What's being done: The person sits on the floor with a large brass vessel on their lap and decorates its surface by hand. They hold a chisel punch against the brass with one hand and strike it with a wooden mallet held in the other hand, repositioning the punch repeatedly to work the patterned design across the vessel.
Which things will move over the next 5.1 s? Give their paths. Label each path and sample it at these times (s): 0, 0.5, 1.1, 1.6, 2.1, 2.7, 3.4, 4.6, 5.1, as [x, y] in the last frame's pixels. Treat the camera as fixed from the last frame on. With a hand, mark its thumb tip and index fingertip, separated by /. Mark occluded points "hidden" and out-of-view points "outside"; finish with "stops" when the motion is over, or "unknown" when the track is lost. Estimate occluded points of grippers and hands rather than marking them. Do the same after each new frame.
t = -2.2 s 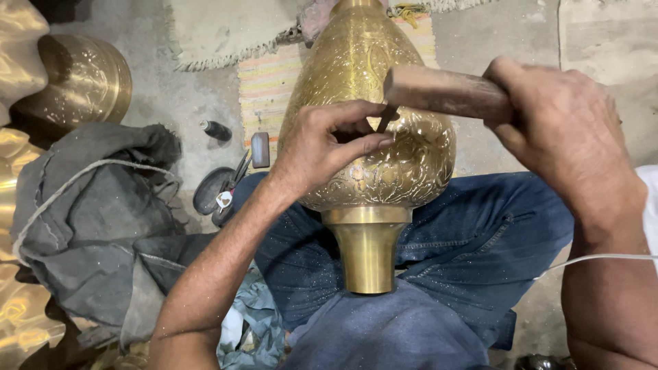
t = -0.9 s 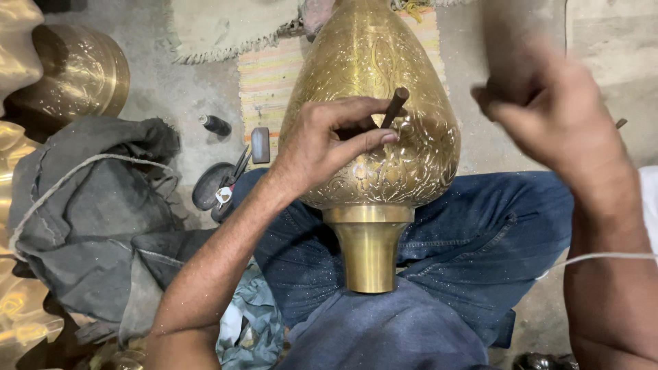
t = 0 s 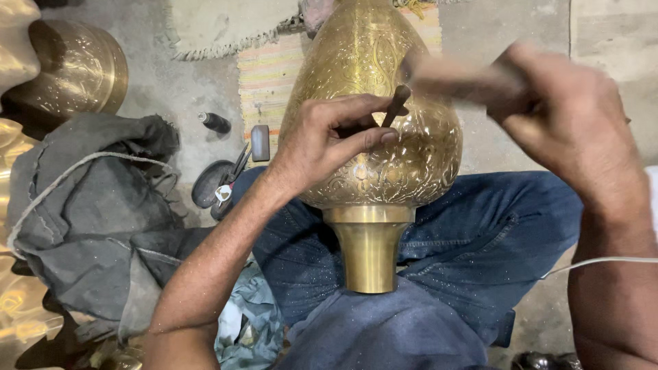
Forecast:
wooden mallet stick: [478, 84] [464, 91] [534, 48] [527, 52] [525, 52] [496, 63] [513, 54] [502, 64] [460, 83]
dark metal chisel punch: [395, 106] [394, 114] [393, 104] [393, 111] [393, 107] [393, 106] [392, 108] [390, 113] [389, 119]
right hand: [488, 108]/[501, 83] [485, 109]/[498, 86] [494, 91]/[510, 72] [491, 103]/[509, 86] [479, 104]/[496, 75] [488, 107]/[503, 80] [489, 108]/[499, 82] [474, 110]/[488, 71] [474, 118]/[487, 91]

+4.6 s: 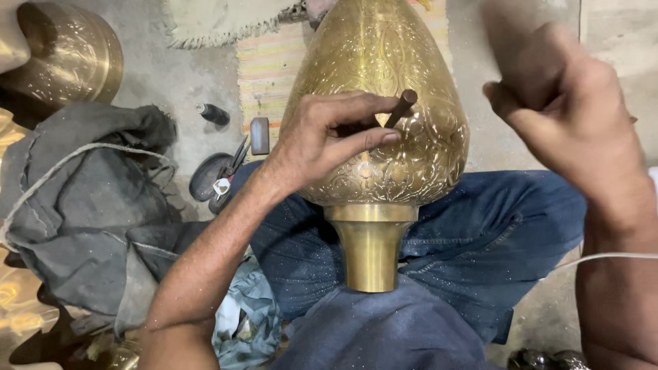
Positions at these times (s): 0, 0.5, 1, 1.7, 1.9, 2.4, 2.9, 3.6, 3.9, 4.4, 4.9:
wooden mallet stick: [522, 60] [473, 79] [523, 79] [486, 88] [462, 107] [542, 51] [474, 103] [524, 26] [489, 75] [482, 69] [479, 71]
dark metal chisel punch: [400, 109] [399, 115] [402, 113] [378, 85] [400, 112] [407, 116] [381, 92] [415, 101] [413, 115] [415, 107] [417, 107]
left hand: [389, 139]/[394, 105] [391, 146]/[390, 113] [395, 144]/[399, 110] [378, 121]/[382, 95] [394, 139]/[398, 108] [392, 140]/[400, 111] [388, 123]/[380, 93] [416, 134]/[405, 108] stops
right hand: [489, 107]/[506, 67] [486, 116]/[501, 87] [500, 106]/[525, 86] [494, 128]/[511, 100] [491, 135]/[499, 113] [518, 107]/[526, 81] [495, 134]/[509, 105] [513, 81]/[529, 49] [511, 88]/[524, 43] [513, 84]/[520, 49] [514, 92]/[523, 48]

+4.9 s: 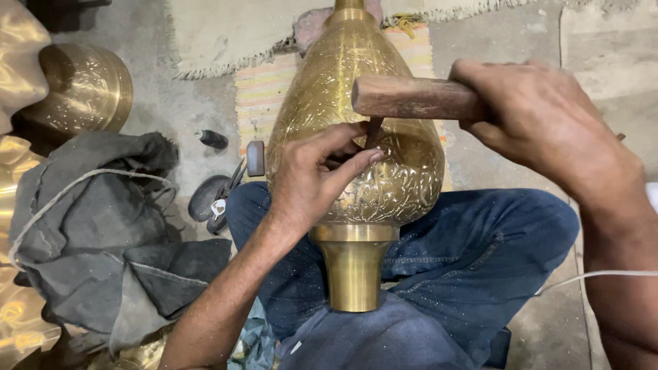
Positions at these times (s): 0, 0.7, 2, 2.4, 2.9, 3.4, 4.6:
wooden mallet stick: [430, 99] [430, 99] [467, 66] [433, 104] [422, 117] [431, 98] [424, 103]
dark metal chisel punch: [373, 133] [373, 132] [371, 129] [374, 139] [359, 132] stops
left hand: [372, 157]/[365, 132] [371, 159]/[362, 132] [369, 159]/[365, 133] [369, 164]/[366, 139] [359, 157]/[355, 128] stops
right hand: [464, 117]/[465, 77] [462, 116]/[471, 82] [460, 115]/[467, 74] [460, 124]/[468, 89] [440, 133]/[443, 107] [461, 107]/[464, 71] [460, 120]/[466, 91]

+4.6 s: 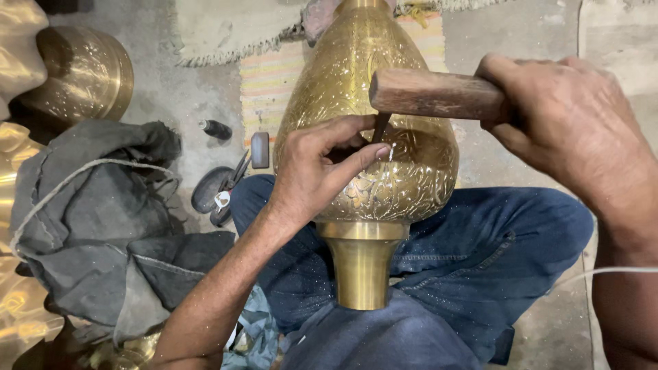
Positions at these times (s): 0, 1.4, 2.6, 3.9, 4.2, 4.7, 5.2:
wooden mallet stick: [447, 96] [466, 103] [498, 97] [505, 106] [470, 117] [455, 123] [476, 89]
dark metal chisel punch: [380, 127] [387, 125] [392, 126] [394, 127] [390, 132] [366, 113] [383, 117]
left hand: [380, 153]/[373, 124] [380, 156]/[381, 124] [383, 156]/[386, 120] [380, 153]/[386, 124] [381, 156]/[387, 124] [364, 140]/[362, 110] [375, 150]/[378, 116]
right hand: [485, 115]/[494, 83] [482, 122]/[492, 105] [491, 123]/[510, 111] [485, 139]/[492, 120] [494, 141]/[499, 112] [474, 151]/[483, 129] [488, 117]/[503, 93]

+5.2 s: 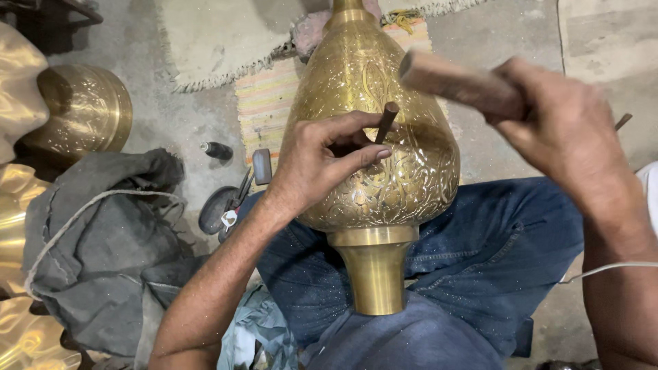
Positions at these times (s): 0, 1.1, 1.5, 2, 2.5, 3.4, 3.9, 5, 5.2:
wooden mallet stick: [473, 87] [470, 87] [458, 99] [490, 85] [454, 98] [462, 88] [458, 91] [501, 68] [499, 70]
right hand: [488, 113]/[500, 89] [479, 113]/[501, 98] [479, 122]/[491, 97] [473, 125]/[485, 97] [484, 120]/[497, 95] [475, 110]/[487, 96] [482, 119]/[488, 95] [481, 115]/[490, 91] [464, 114]/[466, 91]

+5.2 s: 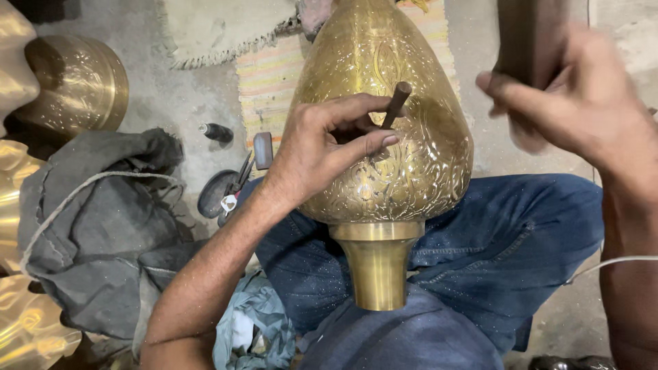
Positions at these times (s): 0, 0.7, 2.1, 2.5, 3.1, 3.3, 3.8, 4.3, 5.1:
wooden mallet stick: [533, 51] [509, 50] [488, 171] [503, 106] [493, 21] outside [479, 34] [474, 35] [469, 40]
dark metal chisel punch: [396, 105] [395, 104] [262, 110] [408, 105] [405, 102] [404, 101] [406, 106] [407, 102] [409, 99]
large engraved brass vessel: [377, 145] [377, 145] [374, 136] [391, 138] stops
left hand: [389, 141]/[386, 106] [387, 141]/[387, 108] [270, 106]/[274, 106] [420, 136]/[401, 105] [417, 129]/[401, 107] stops
right hand: [487, 102]/[492, 76] [497, 96]/[510, 82] [471, 140]/[451, 150] [507, 128]/[523, 92] [523, 35]/outside outside [517, 25]/outside [517, 30]/outside [506, 38]/[514, 9]

